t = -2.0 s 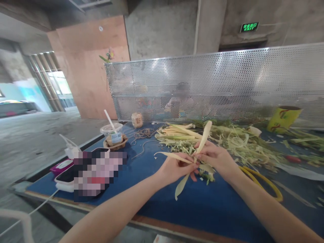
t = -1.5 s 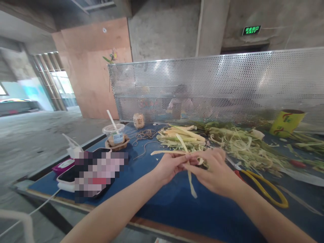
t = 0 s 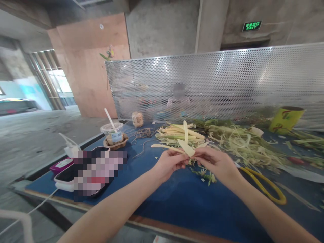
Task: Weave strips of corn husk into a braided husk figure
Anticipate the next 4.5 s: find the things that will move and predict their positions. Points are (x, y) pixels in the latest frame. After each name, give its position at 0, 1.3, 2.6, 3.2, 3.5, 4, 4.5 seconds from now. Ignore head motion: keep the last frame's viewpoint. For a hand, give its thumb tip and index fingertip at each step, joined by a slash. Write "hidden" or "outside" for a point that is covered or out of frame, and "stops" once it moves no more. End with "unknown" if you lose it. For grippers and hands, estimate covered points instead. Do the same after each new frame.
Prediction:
pale woven corn husk piece: (191, 154) (188, 153) (196, 165) (194, 166) (193, 166) (192, 159) (190, 155)
left hand: (192, 157)/(190, 156) (194, 154)/(192, 168) (198, 159)/(194, 171) (196, 161)/(192, 178) (194, 158)/(191, 175) (193, 154)/(189, 168) (186, 150)/(190, 155)
right hand: (196, 159)/(193, 156) (200, 158)/(191, 156) (208, 161)/(197, 166) (202, 170)/(193, 175) (201, 168)/(195, 169) (196, 170)/(194, 171) (191, 164)/(196, 174)

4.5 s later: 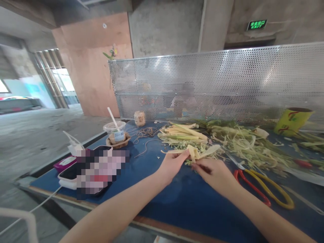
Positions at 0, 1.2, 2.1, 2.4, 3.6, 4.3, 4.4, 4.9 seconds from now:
left hand: (190, 150)/(194, 155) (199, 158)/(196, 157) (195, 152)/(188, 154) (196, 153)/(190, 164) (193, 150)/(195, 153) (187, 143)/(188, 145) (194, 149)/(194, 148) (200, 166)/(199, 156)
right hand: (194, 165)/(199, 175) (192, 165)/(193, 170) (192, 164)/(192, 154) (193, 162)/(196, 161) (193, 159)/(193, 164) (195, 158)/(194, 163) (196, 158)/(195, 159) (201, 152)/(200, 155)

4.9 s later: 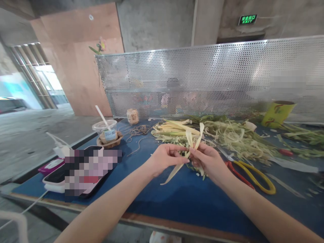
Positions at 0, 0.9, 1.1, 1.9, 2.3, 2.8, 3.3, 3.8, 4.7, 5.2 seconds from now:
pale woven corn husk piece: (189, 151) (188, 152) (191, 155) (191, 148) (187, 149) (185, 146) (184, 149) (181, 150) (185, 153) (186, 149)
left hand: (190, 161)/(190, 151) (188, 158)/(187, 161) (196, 160)/(192, 162) (199, 153)/(193, 153) (192, 151)/(189, 153) (187, 147)/(184, 155) (188, 152)/(186, 154) (186, 149)/(183, 154) (181, 144)/(181, 154) (188, 157)/(188, 152)
right hand: (191, 147)/(191, 150) (192, 152)/(197, 154) (195, 151)/(199, 154) (196, 153)/(193, 149) (198, 153)/(192, 149) (186, 144)/(185, 146) (188, 148)/(190, 149) (192, 155)/(197, 164) (181, 154)/(184, 158) (182, 151)/(184, 154)

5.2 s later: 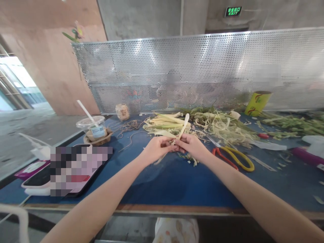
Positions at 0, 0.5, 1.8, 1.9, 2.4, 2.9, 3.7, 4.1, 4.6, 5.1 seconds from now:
pale woven corn husk piece: (177, 140) (177, 137) (172, 137) (172, 137) (170, 140) (176, 142) (179, 142) (175, 144) (178, 143) (183, 148)
left hand: (178, 147)/(179, 142) (179, 148)/(176, 134) (174, 138)/(172, 133) (174, 138)/(172, 133) (173, 141)/(173, 140) (179, 146)/(180, 146) (179, 146)/(181, 146) (179, 148)/(180, 152) (177, 142)/(173, 155) (182, 148)/(181, 158)
right hand: (173, 142)/(175, 144) (177, 134)/(178, 139) (178, 139)/(179, 139) (177, 137)/(182, 138) (179, 145)/(174, 140) (178, 142)/(179, 143) (180, 136)/(181, 138) (180, 142)/(175, 144) (183, 141)/(178, 142) (185, 141)/(174, 143)

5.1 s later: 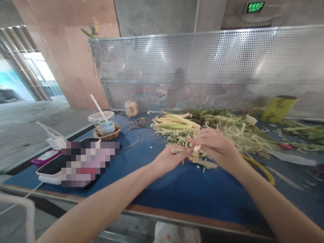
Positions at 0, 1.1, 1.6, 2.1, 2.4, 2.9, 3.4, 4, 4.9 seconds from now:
pale woven corn husk piece: (194, 152) (191, 150) (189, 147) (188, 148) (188, 147) (189, 148) (190, 145) (193, 141) (197, 139)
left hand: (193, 151)/(191, 162) (192, 156)/(194, 151) (191, 154)/(194, 151) (190, 152)/(192, 150) (190, 152)/(193, 149) (191, 152)/(194, 150) (190, 151)/(193, 148) (188, 146)/(189, 137) (189, 147)/(176, 134)
right hand: (197, 144)/(185, 145) (197, 147)/(200, 151) (196, 151)/(195, 152) (198, 149)/(190, 149) (198, 147)/(191, 148) (197, 145)/(190, 139) (194, 145)/(193, 145) (195, 145)/(206, 126) (194, 142)/(192, 139)

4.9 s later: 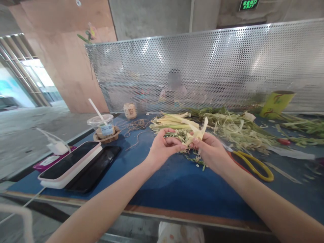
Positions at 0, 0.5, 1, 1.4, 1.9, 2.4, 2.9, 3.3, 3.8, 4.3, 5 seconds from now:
pale woven corn husk piece: (194, 138) (200, 134) (192, 140) (189, 141) (187, 142) (187, 140) (192, 139) (187, 141) (188, 144) (188, 149) (179, 142)
left hand: (187, 146)/(174, 134) (194, 163)/(180, 150) (142, 150)/(126, 157) (156, 143)/(146, 150) (181, 139)/(183, 137) (182, 137)/(183, 144) (190, 152)/(185, 162) (189, 142)/(191, 139) (191, 144)/(189, 145) (194, 153)/(188, 152) (179, 135)/(182, 143)
right hand: (192, 141)/(189, 138) (196, 133)/(196, 134) (189, 140)/(194, 147) (187, 143)/(186, 144) (185, 146)/(185, 147) (187, 142)/(188, 141) (191, 137)/(190, 139) (188, 141)/(186, 142) (189, 141)/(193, 143) (195, 136)/(192, 136) (199, 149)/(197, 150)

